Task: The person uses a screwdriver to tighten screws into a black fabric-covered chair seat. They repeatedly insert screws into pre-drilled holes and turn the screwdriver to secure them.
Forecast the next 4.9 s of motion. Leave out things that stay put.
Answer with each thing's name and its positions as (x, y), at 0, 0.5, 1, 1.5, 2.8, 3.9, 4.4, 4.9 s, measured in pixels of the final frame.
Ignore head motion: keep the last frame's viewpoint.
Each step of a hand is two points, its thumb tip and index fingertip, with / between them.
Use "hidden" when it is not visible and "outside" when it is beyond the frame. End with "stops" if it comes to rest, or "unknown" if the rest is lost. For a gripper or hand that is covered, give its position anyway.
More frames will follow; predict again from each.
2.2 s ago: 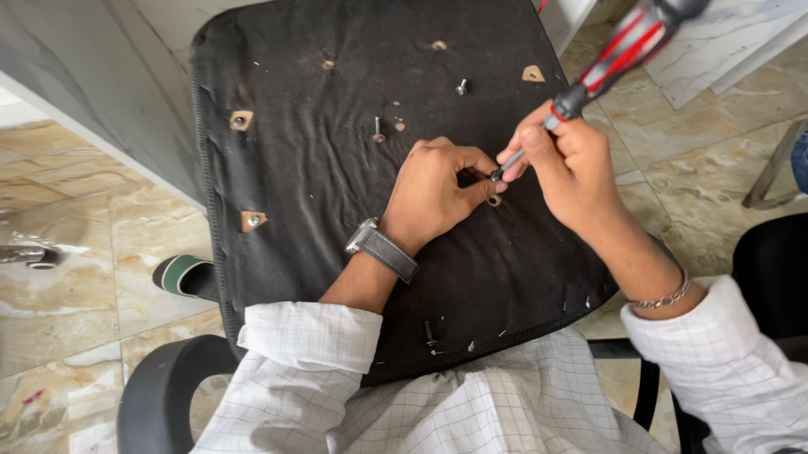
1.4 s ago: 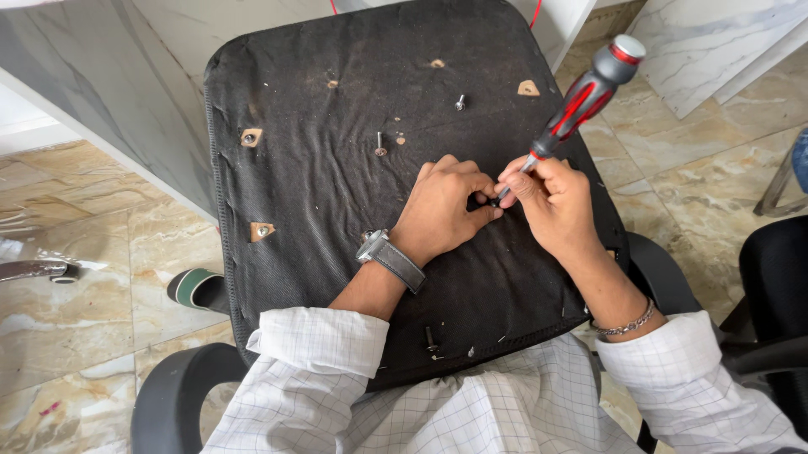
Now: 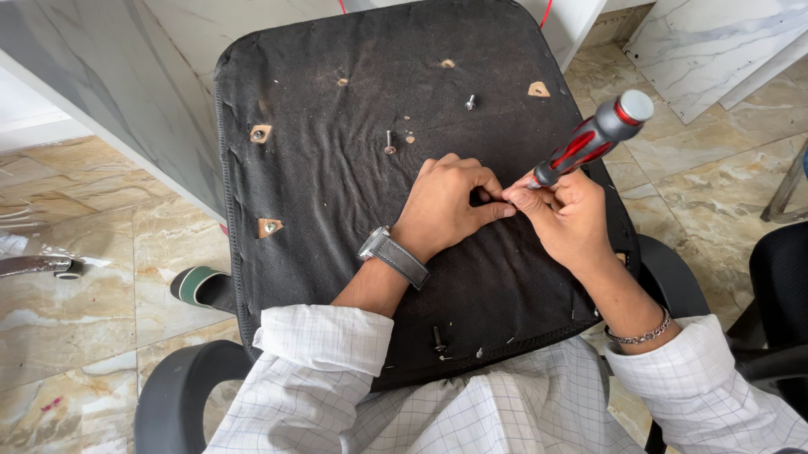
red and grey screwdriver: (577, 151) (581, 136) (572, 135) (569, 141) (559, 129) (570, 125) (563, 123) (564, 147)
right hand: (514, 189)/(516, 184) (515, 188)/(514, 183) (507, 195)/(512, 187) (504, 198)/(510, 192) (508, 195)/(500, 190) (505, 189)/(498, 183) (505, 196)/(504, 187) (500, 201)/(498, 193)

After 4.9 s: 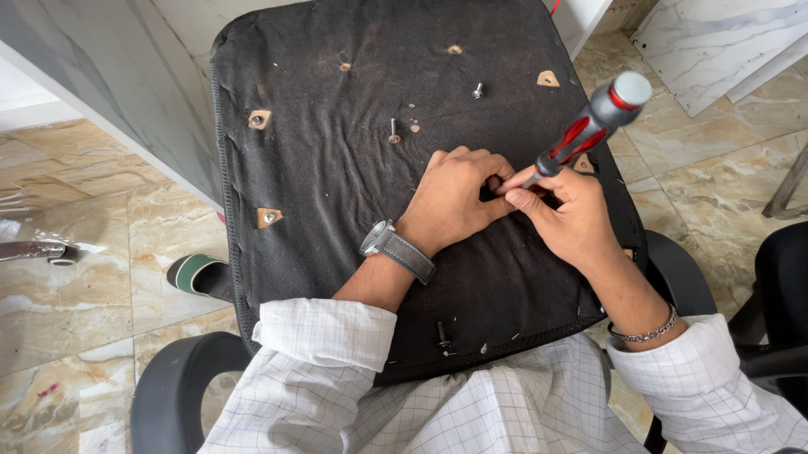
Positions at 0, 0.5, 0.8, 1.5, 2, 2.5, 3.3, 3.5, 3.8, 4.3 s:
red and grey screwdriver: (577, 139) (589, 133) (593, 117) (581, 125) (581, 118) (575, 124) (582, 113) (584, 117) (556, 145) (583, 119)
right hand: (509, 194)/(507, 186) (513, 190)/(513, 182) (523, 182)/(516, 178) (521, 186)/(514, 177) (521, 181)/(512, 174) (521, 185)/(512, 177) (526, 180)/(511, 180) (521, 182)/(513, 181) (508, 196)/(511, 187) (518, 187)/(518, 180)

